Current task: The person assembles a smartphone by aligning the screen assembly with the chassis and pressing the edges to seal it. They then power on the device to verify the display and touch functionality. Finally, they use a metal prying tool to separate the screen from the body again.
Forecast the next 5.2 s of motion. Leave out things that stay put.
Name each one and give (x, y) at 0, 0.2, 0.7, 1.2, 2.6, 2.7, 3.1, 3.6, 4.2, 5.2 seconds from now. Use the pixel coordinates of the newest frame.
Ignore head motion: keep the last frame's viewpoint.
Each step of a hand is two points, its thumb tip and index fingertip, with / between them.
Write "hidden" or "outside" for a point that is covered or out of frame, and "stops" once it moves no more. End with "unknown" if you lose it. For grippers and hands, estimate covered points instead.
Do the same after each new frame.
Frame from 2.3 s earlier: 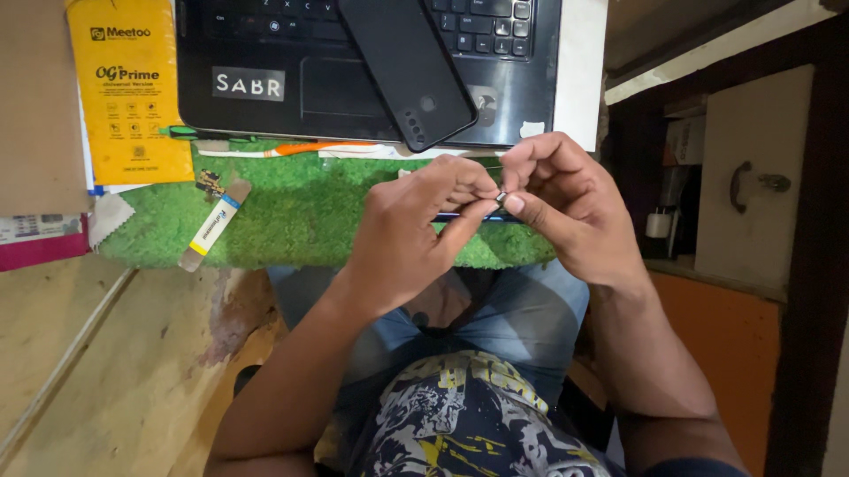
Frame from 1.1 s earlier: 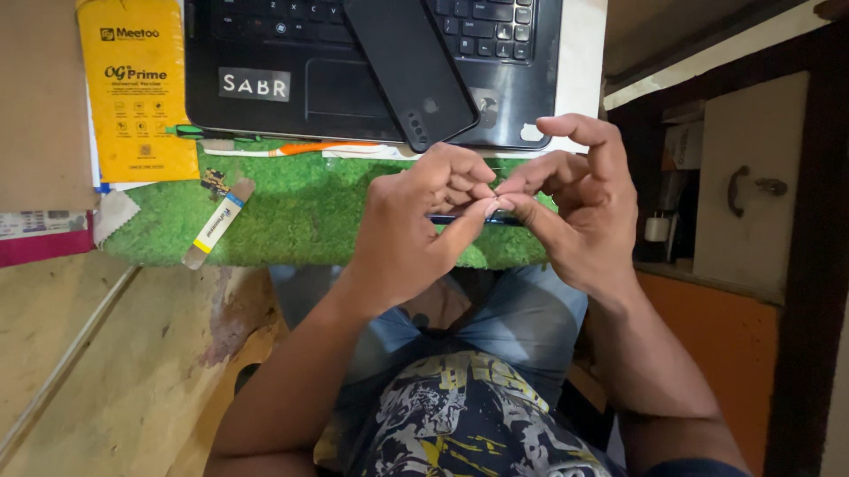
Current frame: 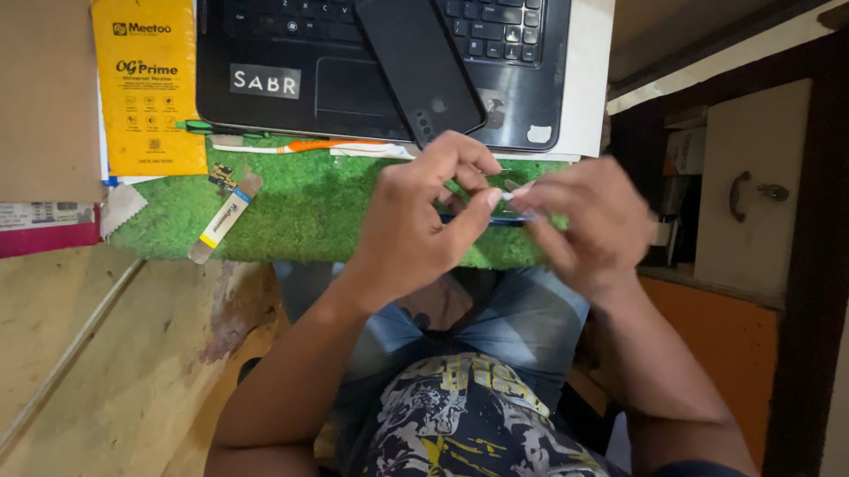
blue smartphone: (494, 220) (474, 219) (488, 219) (492, 221) (500, 228) (502, 228) (504, 226) (522, 231) (502, 220) (504, 221)
SIM tray: (507, 196) (532, 215) (533, 224) (534, 226) (527, 233) (528, 233) (524, 227) (532, 219) (528, 189) (541, 221)
left hand: (492, 194)/(492, 173) (508, 233)/(501, 198) (502, 229)/(502, 204) (506, 231)/(506, 206) (506, 229)/(503, 217) (505, 231)/(504, 217) (507, 232)/(510, 215) (525, 219)/(517, 213) (511, 187)/(502, 185) (510, 234)/(503, 216)
right hand: (518, 207)/(523, 197) (538, 214)/(542, 206) (530, 226)/(532, 213) (532, 234)/(533, 213) (535, 240)/(533, 221) (535, 241)/(531, 222) (537, 237)/(537, 221) (552, 218)/(542, 213) (523, 208)/(527, 179) (534, 229)/(553, 211)

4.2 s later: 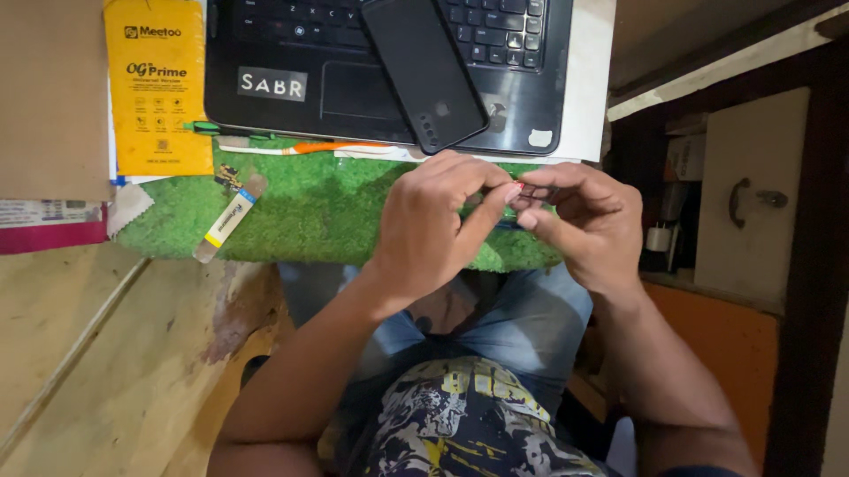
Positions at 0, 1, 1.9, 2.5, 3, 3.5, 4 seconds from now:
blue smartphone: (504, 223) (505, 224) (503, 229) (504, 233) (506, 233) (509, 236) (511, 240)
SIM tray: (529, 193) (542, 225) (524, 227) (522, 230) (521, 231) (522, 239) (567, 266)
left hand: (513, 191)/(504, 188) (512, 237)/(505, 220) (510, 236)/(503, 227) (510, 241)/(504, 230) (514, 242)/(502, 232) (510, 244)/(499, 238) (515, 262)/(499, 258)
right hand: (524, 212)/(529, 183) (535, 233)/(554, 215) (531, 234)/(539, 228) (531, 241)/(543, 243) (532, 241)/(542, 241) (532, 241)/(549, 236) (554, 268)/(583, 255)

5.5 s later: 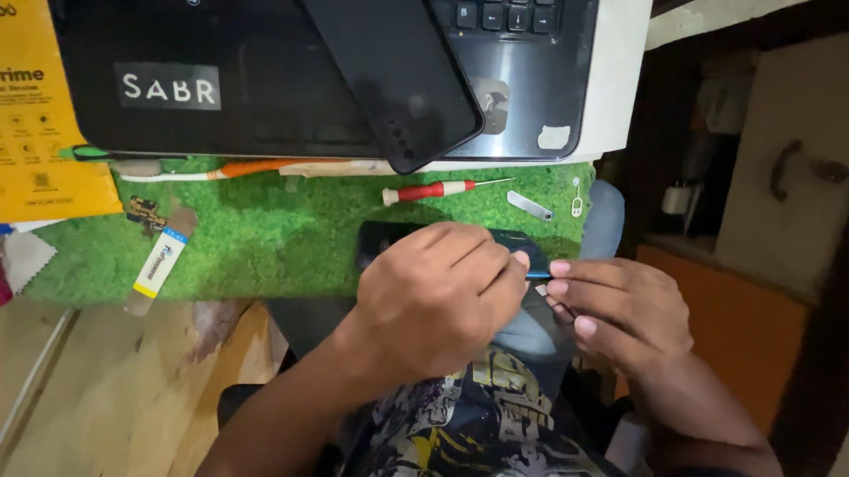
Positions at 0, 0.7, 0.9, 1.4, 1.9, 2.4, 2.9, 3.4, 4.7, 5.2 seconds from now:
blue smartphone: (491, 246) (489, 248) (490, 245) (492, 251) (487, 253) (486, 253) (488, 252) (488, 253) (441, 165) (494, 198)
SIM tray: (553, 302) (552, 300) (553, 297) (551, 304) (552, 311) (551, 311) (550, 306) (550, 309) (510, 96) (510, 96)
small SIM card: (543, 290) (540, 291) (541, 288) (541, 298) (541, 305) (540, 306) (538, 301) (538, 304) (470, 178) (470, 178)
left hand: (517, 280)/(508, 269) (517, 284)/(515, 263) (517, 283)/(516, 261) (517, 294)/(517, 265) (522, 298)/(518, 271) (523, 293)/(520, 269) (517, 295)/(518, 262) (519, 295)/(516, 269) (430, 187)/(426, 153) (487, 180)/(479, 127)
right hand: (560, 311)/(577, 311) (560, 324)/(579, 318) (553, 323)/(576, 316) (569, 333)/(578, 328) (561, 333)/(584, 336) (559, 337)/(582, 337) (557, 335)/(582, 331) (556, 334)/(581, 334) (567, 79)/(575, 68) (431, 279)/(560, 139)

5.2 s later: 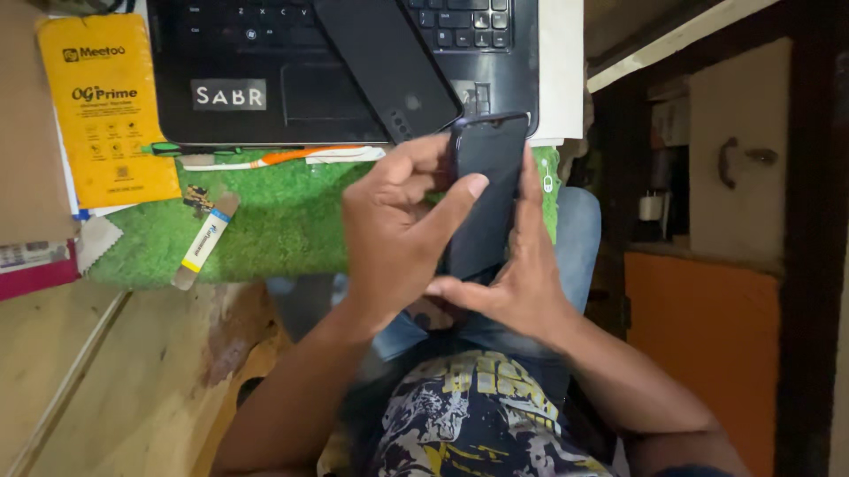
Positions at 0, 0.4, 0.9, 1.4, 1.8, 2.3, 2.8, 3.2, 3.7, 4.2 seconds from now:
blue smartphone: (483, 199) (500, 200) (511, 203) (513, 200) (511, 203) (511, 196) (552, 161) (558, 166) (559, 179) (554, 170)
left hand: (475, 179)/(464, 139) (468, 167)/(474, 131) (467, 170)/(477, 145) (468, 168)/(477, 133) (462, 164)/(473, 137) (478, 174)/(475, 122) (524, 253)/(526, 141) (525, 269)/(531, 158) (531, 261)/(535, 192) (524, 249)/(526, 178)
right hand: (434, 285)/(532, 145) (468, 287)/(520, 139) (469, 278)/(547, 145) (477, 273)/(545, 140) (477, 275)/(543, 143) (477, 272)/(537, 137) (533, 205)/(565, 115) (523, 205)/(552, 131) (544, 195)/(554, 139) (539, 181)/(543, 137)

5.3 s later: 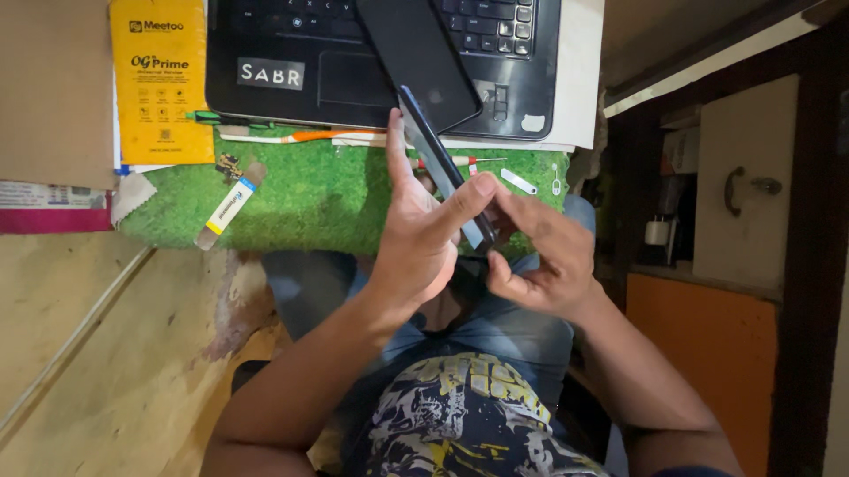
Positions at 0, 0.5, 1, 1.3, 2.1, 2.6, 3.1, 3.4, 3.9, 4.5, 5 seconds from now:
blue smartphone: (444, 170) (441, 169) (449, 179) (441, 176) (446, 168) (474, 181) (496, 202) (490, 206) (479, 223) (447, 166) (440, 165)
left hand: (479, 185)/(401, 113) (480, 182)/(392, 116) (486, 187)/(401, 127) (489, 190)/(379, 125) (484, 198)/(394, 106) (493, 239)/(437, 116) (504, 266)/(468, 134) (485, 273)/(474, 134) (454, 288)/(481, 148) (476, 222)/(435, 106) (474, 212)/(408, 107)
right hand: (491, 252)/(503, 193) (483, 245)/(492, 205) (497, 234)/(505, 191) (495, 238)/(491, 211) (496, 241)/(486, 208) (498, 217)/(493, 213) (541, 177)/(527, 140) (545, 177)/(528, 150) (536, 221)/(500, 163) (497, 238)/(482, 170) (491, 247)/(482, 178)

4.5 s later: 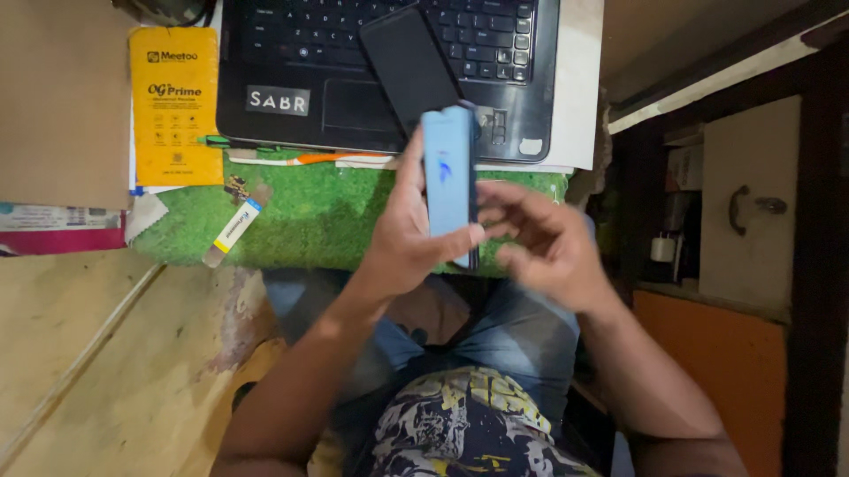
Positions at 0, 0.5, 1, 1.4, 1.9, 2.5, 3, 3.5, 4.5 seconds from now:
blue smartphone: (450, 183) (443, 182) (457, 199) (453, 199) (455, 212) (457, 213) (467, 215) (464, 216) (436, 219)
phone back cover: (475, 183) (468, 181) (470, 196) (465, 194) (474, 199) (478, 201) (488, 217) (491, 227) (497, 212)
left hand: (477, 239)/(439, 124) (476, 229)/(413, 126) (474, 247)/(445, 146) (470, 246)/(465, 149) (479, 248)/(465, 148) (479, 249)/(461, 151) (485, 251)/(453, 162) (472, 268)/(445, 166) (413, 233)/(448, 193)
right hand: (499, 254)/(485, 187) (493, 263)/(484, 195) (473, 273)/(469, 198) (474, 275)/(481, 200) (488, 270)/(492, 193) (491, 272)/(488, 198) (492, 167)/(475, 125) (514, 187)/(493, 162) (543, 141)/(520, 134)

